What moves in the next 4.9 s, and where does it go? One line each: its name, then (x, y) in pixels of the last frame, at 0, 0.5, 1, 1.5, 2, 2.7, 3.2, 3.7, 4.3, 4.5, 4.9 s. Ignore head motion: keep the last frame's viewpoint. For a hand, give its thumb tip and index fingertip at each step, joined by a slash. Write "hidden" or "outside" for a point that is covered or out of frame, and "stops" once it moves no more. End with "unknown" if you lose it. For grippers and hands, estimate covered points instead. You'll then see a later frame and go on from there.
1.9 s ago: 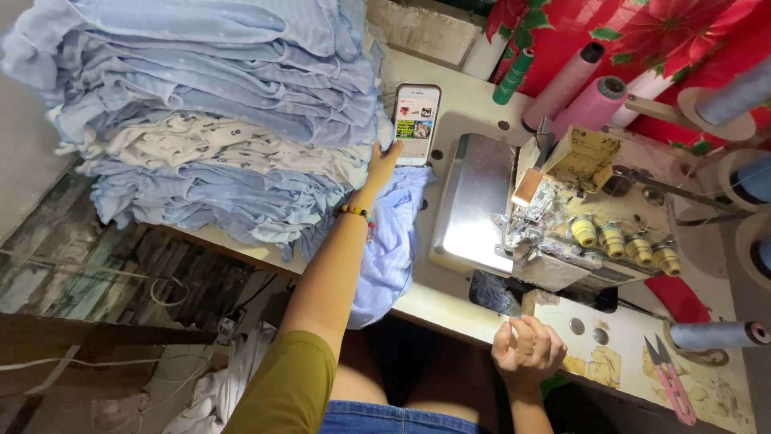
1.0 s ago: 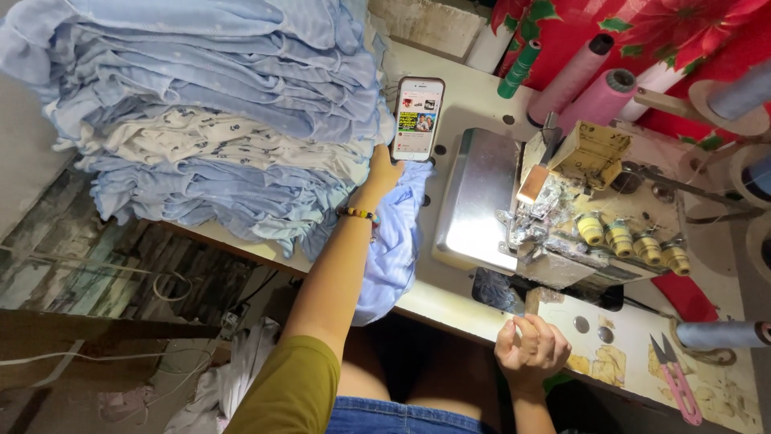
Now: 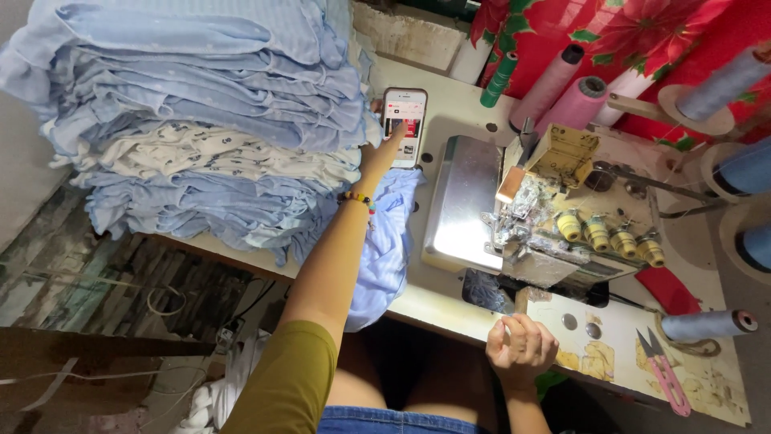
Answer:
light blue garment: (384, 250) (384, 250) (384, 250) (384, 250) (383, 279) (396, 281) (396, 286) (397, 286) (399, 289) (399, 290) (398, 283)
left hand: (405, 123)/(391, 127) (415, 111)/(377, 101) (399, 221)/(392, 183) (373, 341)/(352, 316) (382, 322)/(381, 328) (398, 328)/(396, 317) (413, 177)/(403, 137) (410, 176)/(400, 134) (403, 223)/(390, 180) (402, 222)/(393, 184) (397, 163)/(374, 149)
right hand: (506, 320)/(505, 319) (508, 321)/(505, 320) (508, 325)/(507, 325) (510, 331)/(508, 331) (410, 378)/(424, 346) (437, 333)/(439, 329) (437, 329)/(440, 323) stops

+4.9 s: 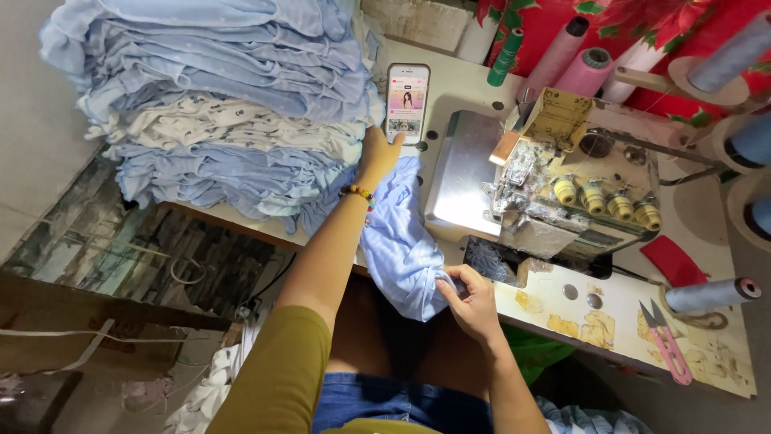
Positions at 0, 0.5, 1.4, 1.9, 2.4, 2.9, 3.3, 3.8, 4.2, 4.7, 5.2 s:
light blue garment: (398, 242) (399, 238) (410, 242) (393, 239) (394, 238) (391, 249) (384, 166) (378, 216) (395, 230) (396, 226) (395, 201)
left hand: (401, 137)/(379, 123) (409, 139)/(374, 115) (404, 251)/(399, 263) (421, 322)/(413, 317) (421, 248)/(396, 222) (386, 207)/(387, 201) (333, 151)/(327, 125) (346, 213)/(359, 217) (417, 147)/(419, 122) (417, 134)/(421, 100) (421, 249)/(417, 224)
right hand: (436, 281)/(438, 280) (436, 280)/(439, 278) (460, 257)/(459, 259) (425, 283)/(432, 264) (416, 300)/(402, 292) (406, 245)/(417, 251) (418, 160)/(411, 145) (404, 231)/(404, 207) (415, 250)/(417, 254) (414, 253)/(420, 264) (417, 252)/(416, 249)

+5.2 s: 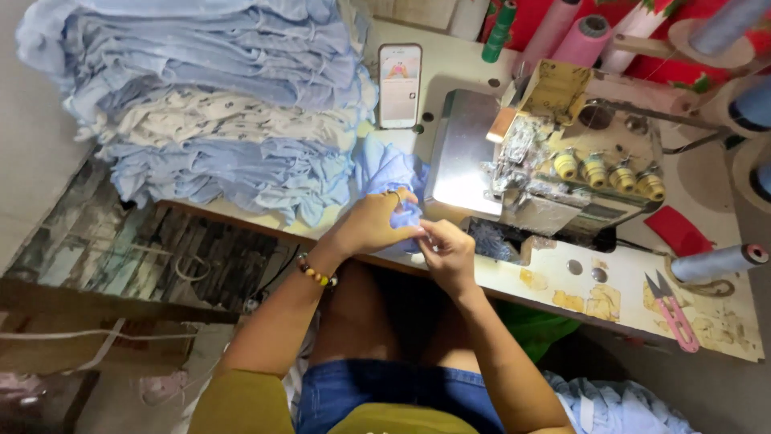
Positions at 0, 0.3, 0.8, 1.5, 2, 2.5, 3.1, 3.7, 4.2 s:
light blue garment: (390, 183) (383, 203) (387, 212) (410, 232) (425, 229) (405, 214) (434, 228) stops
left hand: (420, 230)/(414, 205) (392, 250)/(388, 248) (379, 268)/(383, 254) (436, 215)/(418, 212) (478, 199)/(460, 176) (482, 189)/(484, 186) (492, 181)/(496, 164) (492, 176)/(495, 159) (488, 161)/(489, 149)
right hand: (416, 233)/(414, 230) (413, 250)/(411, 241) (417, 252)/(414, 254) (446, 234)/(451, 238) (482, 214)/(480, 225) (495, 202)/(507, 203) (502, 212)/(513, 203) (501, 208)/(515, 199) (508, 204)/(516, 197)

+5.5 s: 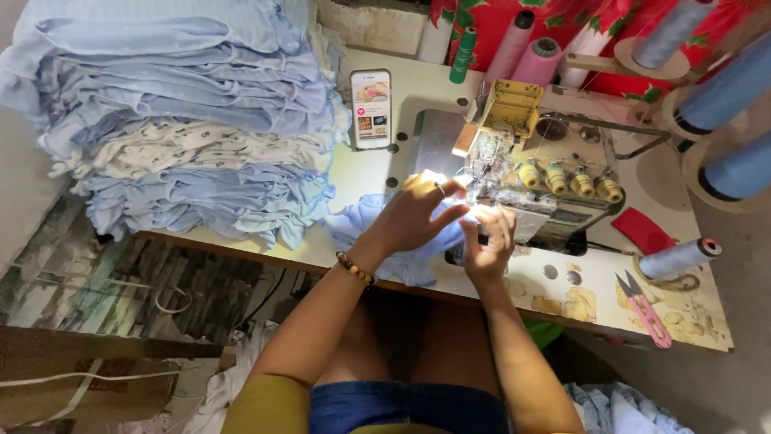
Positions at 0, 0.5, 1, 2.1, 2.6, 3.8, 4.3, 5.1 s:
light blue garment: (379, 229) (409, 228) (410, 226) (387, 195) (382, 193) (384, 190) (379, 189) (378, 183)
left hand: (466, 212)/(460, 197) (386, 128)/(385, 95) (389, 127)/(384, 96) (472, 217)/(457, 221) (452, 201)/(462, 183) (461, 191)/(458, 177) (466, 202)/(455, 176) (440, 201)/(433, 198)
right hand: (460, 221)/(472, 221) (464, 232)/(462, 229) (462, 233)/(463, 230) (473, 240)/(472, 237) (478, 237)/(476, 238) (474, 225)/(476, 227) (471, 229)/(474, 231) (467, 223)/(471, 218)

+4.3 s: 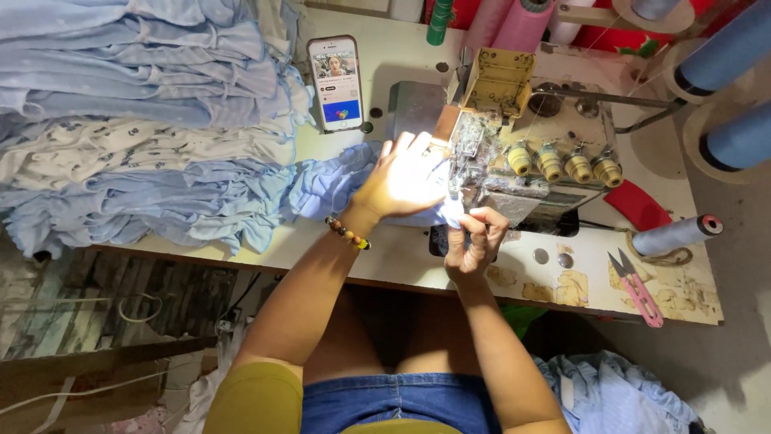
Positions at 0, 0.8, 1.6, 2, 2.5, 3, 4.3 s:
light blue garment: (349, 184) (348, 176) (365, 179) (358, 178) (359, 180) (370, 188) (367, 194)
left hand: (449, 193)/(436, 162) (420, 194)/(411, 190) (426, 206)/(425, 207) (441, 194)/(442, 175) (443, 205)/(424, 186) (436, 230)/(430, 211) (362, 296)/(354, 295)
right hand: (456, 222)/(459, 223) (451, 215)/(455, 208) (433, 248)/(429, 246) (433, 235)/(432, 236) (434, 221)/(444, 217) (438, 223)/(449, 211) (624, 285)/(633, 280)

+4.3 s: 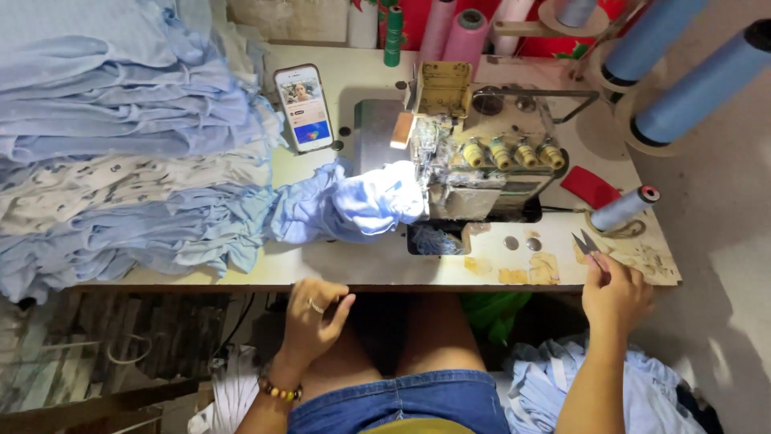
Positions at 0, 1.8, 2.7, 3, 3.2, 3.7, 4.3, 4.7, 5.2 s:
light blue garment: (353, 203) (353, 203) (349, 199) (373, 199) (335, 199) (349, 202) (352, 200) stops
left hand: (350, 297)/(343, 296) (303, 304)/(306, 300) (367, 233)/(374, 171) (349, 207)/(377, 164) (394, 227)/(400, 207) (403, 233)/(393, 238) (419, 235)/(405, 244) (414, 229)/(415, 229) (409, 216)/(422, 207)

